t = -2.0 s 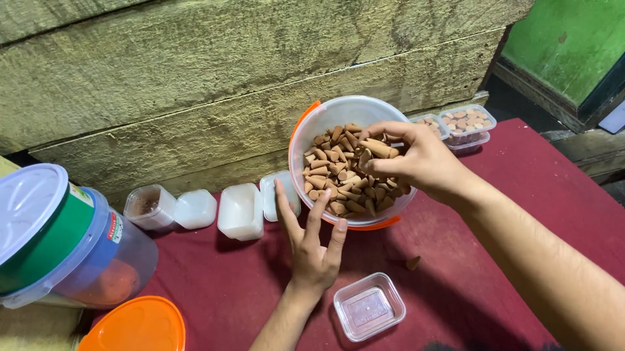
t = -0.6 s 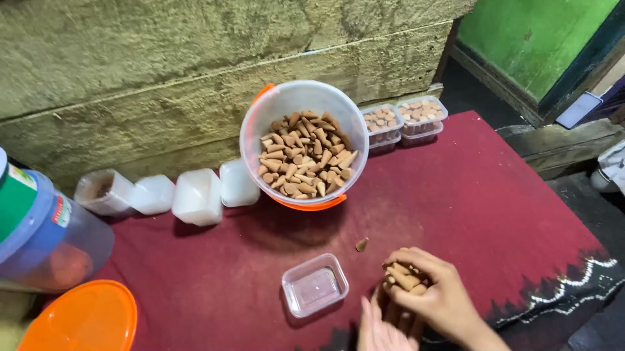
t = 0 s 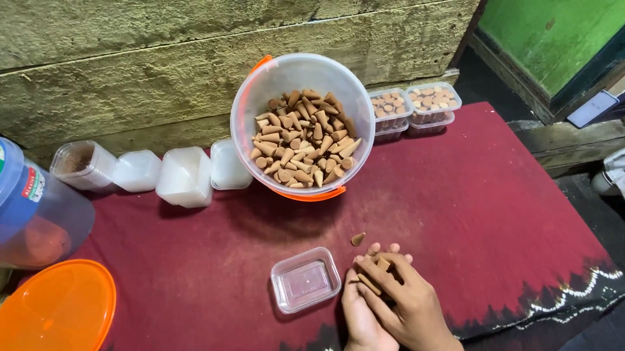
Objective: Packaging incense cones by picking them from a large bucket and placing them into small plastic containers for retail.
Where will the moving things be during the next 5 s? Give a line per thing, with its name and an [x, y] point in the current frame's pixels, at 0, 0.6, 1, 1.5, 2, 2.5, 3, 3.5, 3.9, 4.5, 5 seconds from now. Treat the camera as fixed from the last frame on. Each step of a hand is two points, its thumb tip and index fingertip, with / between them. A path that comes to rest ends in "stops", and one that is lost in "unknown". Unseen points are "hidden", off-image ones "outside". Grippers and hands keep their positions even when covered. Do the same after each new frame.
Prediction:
handful of incense cones: [376, 276] [366, 270] [373, 279] [374, 285] [375, 284] [375, 284] [370, 285] [379, 285] stops
brown incense cone: hidden hidden hidden hidden hidden hidden hidden [398, 243] [413, 217] [398, 218] [388, 219]
right hand: [364, 286]/[360, 260] [374, 282]/[374, 267] [429, 238]/[427, 224] [377, 221]/[376, 216] [371, 227]/[367, 215] [381, 222]/[377, 208] [372, 279]/[364, 269] [408, 246]/[403, 236] [418, 225]/[424, 214] [399, 219]/[395, 212] [391, 226]/[388, 218]

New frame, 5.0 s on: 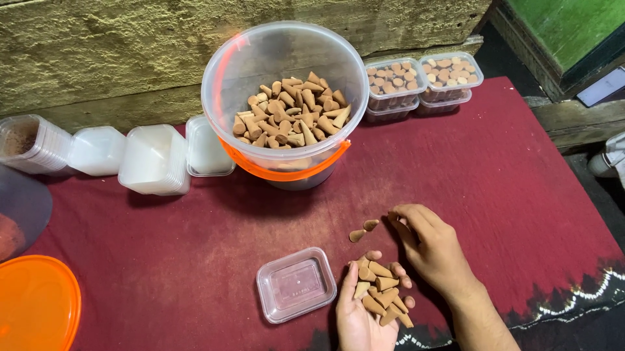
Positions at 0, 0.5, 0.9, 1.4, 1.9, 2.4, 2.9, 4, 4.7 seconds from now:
brown incense cone: hidden hidden hidden hidden [420, 234] [388, 225] stops
left hand: [352, 263]/[379, 256] [352, 263]/[379, 255] [352, 264]/[377, 254] [350, 262]/[374, 249] [352, 263]/[379, 253] [351, 262]/[379, 253] [352, 263]/[378, 253] [351, 263]/[375, 241] [349, 263]/[373, 241]
right hand: [396, 223]/[393, 214] [397, 224]/[391, 213] [400, 246]/[396, 230] [380, 286]/[374, 271] [414, 236]/[426, 228] [391, 232]/[395, 223] [387, 235]/[389, 230] [374, 278]/[375, 267] [399, 267]/[388, 252]

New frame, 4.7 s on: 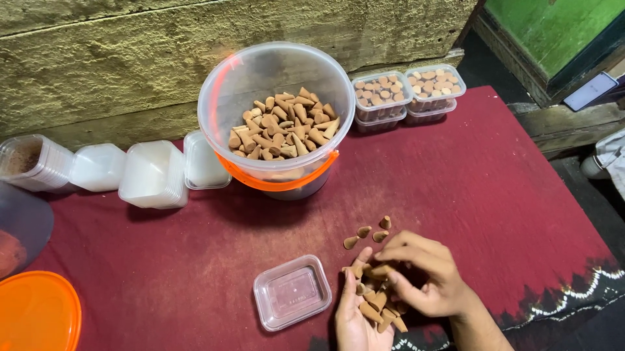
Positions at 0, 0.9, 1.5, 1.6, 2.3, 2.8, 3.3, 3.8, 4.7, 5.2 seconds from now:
brown incense cone: [381, 271] [409, 211] [398, 219] stops
tan incense cone: hidden hidden hidden hidden hidden [399, 258] [410, 225] [393, 230] stops
right hand: [390, 271]/[379, 257] [413, 216]/[414, 208] [399, 228]/[400, 204] [403, 227]/[401, 202] [373, 296]/[368, 285] [410, 261]/[408, 256] [421, 226]/[422, 227] [394, 235]/[393, 233] [378, 281]/[379, 270] [378, 275]/[371, 270]

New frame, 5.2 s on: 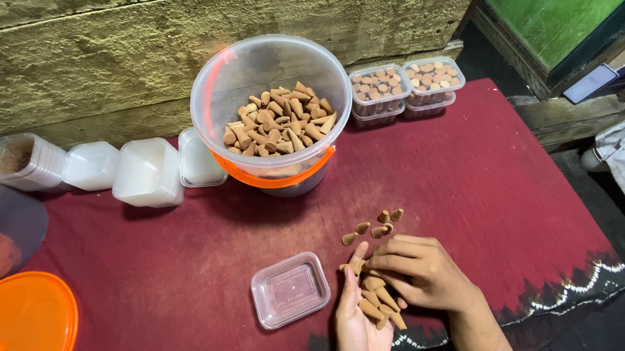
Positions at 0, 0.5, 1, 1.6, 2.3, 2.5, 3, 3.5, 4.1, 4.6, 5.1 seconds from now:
handful of incense cones: [376, 297] [377, 296] [377, 298] [374, 297] [377, 300] [376, 300] [373, 303] [376, 303] [378, 302] [379, 301] [372, 330]
brown incense cone: hidden [372, 264] [393, 252] [395, 229] [416, 201] [411, 203] [399, 209] [398, 210] [398, 208] [402, 209] hidden
left hand: [345, 268]/[364, 242] [348, 266]/[372, 242] [349, 267]/[375, 252] [348, 267]/[373, 254] [351, 268]/[376, 255] [352, 267]/[377, 257] [355, 268]/[377, 267] [359, 270]/[380, 266] [362, 270]/[383, 265] [363, 268]/[386, 264] [355, 272]/[384, 291]
right hand: [375, 271]/[368, 266] [385, 263]/[382, 257] [404, 249]/[409, 242] [404, 236]/[417, 229] [435, 213]/[429, 210] [429, 209]/[427, 202] [407, 212]/[405, 200] [416, 212]/[407, 199] [420, 215]/[407, 200] [421, 213]/[412, 197] [414, 207]/[410, 197]

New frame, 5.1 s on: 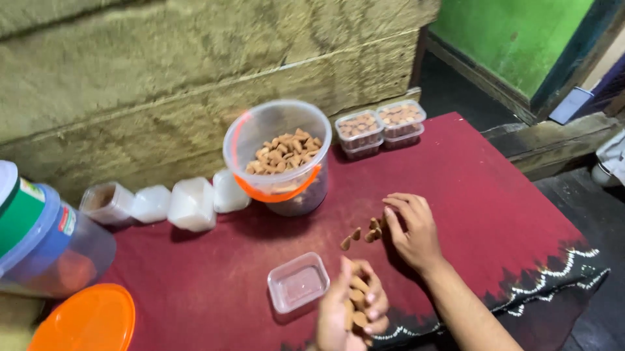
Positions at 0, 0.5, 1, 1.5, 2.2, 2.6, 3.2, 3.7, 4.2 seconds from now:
handful of incense cones: [357, 302] [248, 235] [285, 212] [292, 221] hidden hidden [270, 230] [276, 228] hidden
brown incense cone: hidden hidden hidden hidden [293, 219] [293, 221] [304, 229] [295, 219] [295, 219]
left hand: [341, 258]/[365, 271] [240, 204]/[253, 213] [301, 217]/[291, 230] [296, 227]/[294, 227] [294, 223]/[285, 224] [277, 215]/[282, 216] [269, 213]/[280, 222] [270, 205]/[283, 218] [279, 206]/[289, 228]
right hand: [388, 210]/[384, 203] [368, 227]/[366, 203] [343, 226]/[336, 213] [296, 223]/[294, 210] [295, 224]/[299, 217] [299, 224]/[300, 221] [312, 232]/[312, 229] [286, 243]/[285, 231] [288, 243]/[286, 239]

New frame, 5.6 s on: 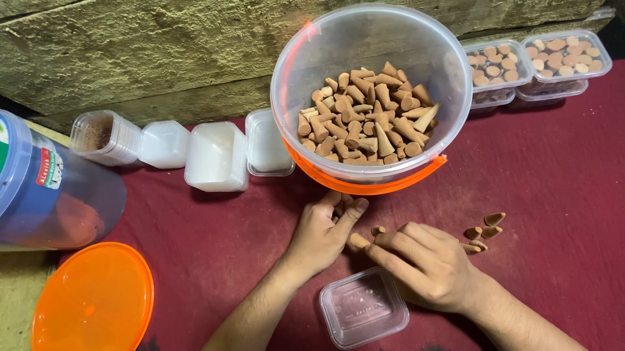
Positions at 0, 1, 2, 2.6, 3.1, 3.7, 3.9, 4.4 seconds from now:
handful of incense cones: [339, 211] hidden hidden hidden hidden hidden [336, 228] hidden
brown incense cone: hidden hidden hidden [367, 258] [405, 211] [388, 222] stops
left hand: [363, 203]/[354, 212] [356, 215]/[356, 233] [376, 248]/[367, 245] [356, 225]/[353, 228] [349, 214]/[342, 221] [339, 206]/[342, 227] [327, 201]/[344, 224] [345, 223]/[367, 238]
right hand: [375, 251]/[365, 240] [373, 256]/[368, 236] [371, 259]/[374, 259] [377, 276]/[373, 257] [405, 219]/[407, 206] [409, 230]/[401, 218] [401, 231]/[400, 219] [374, 262]/[361, 241]

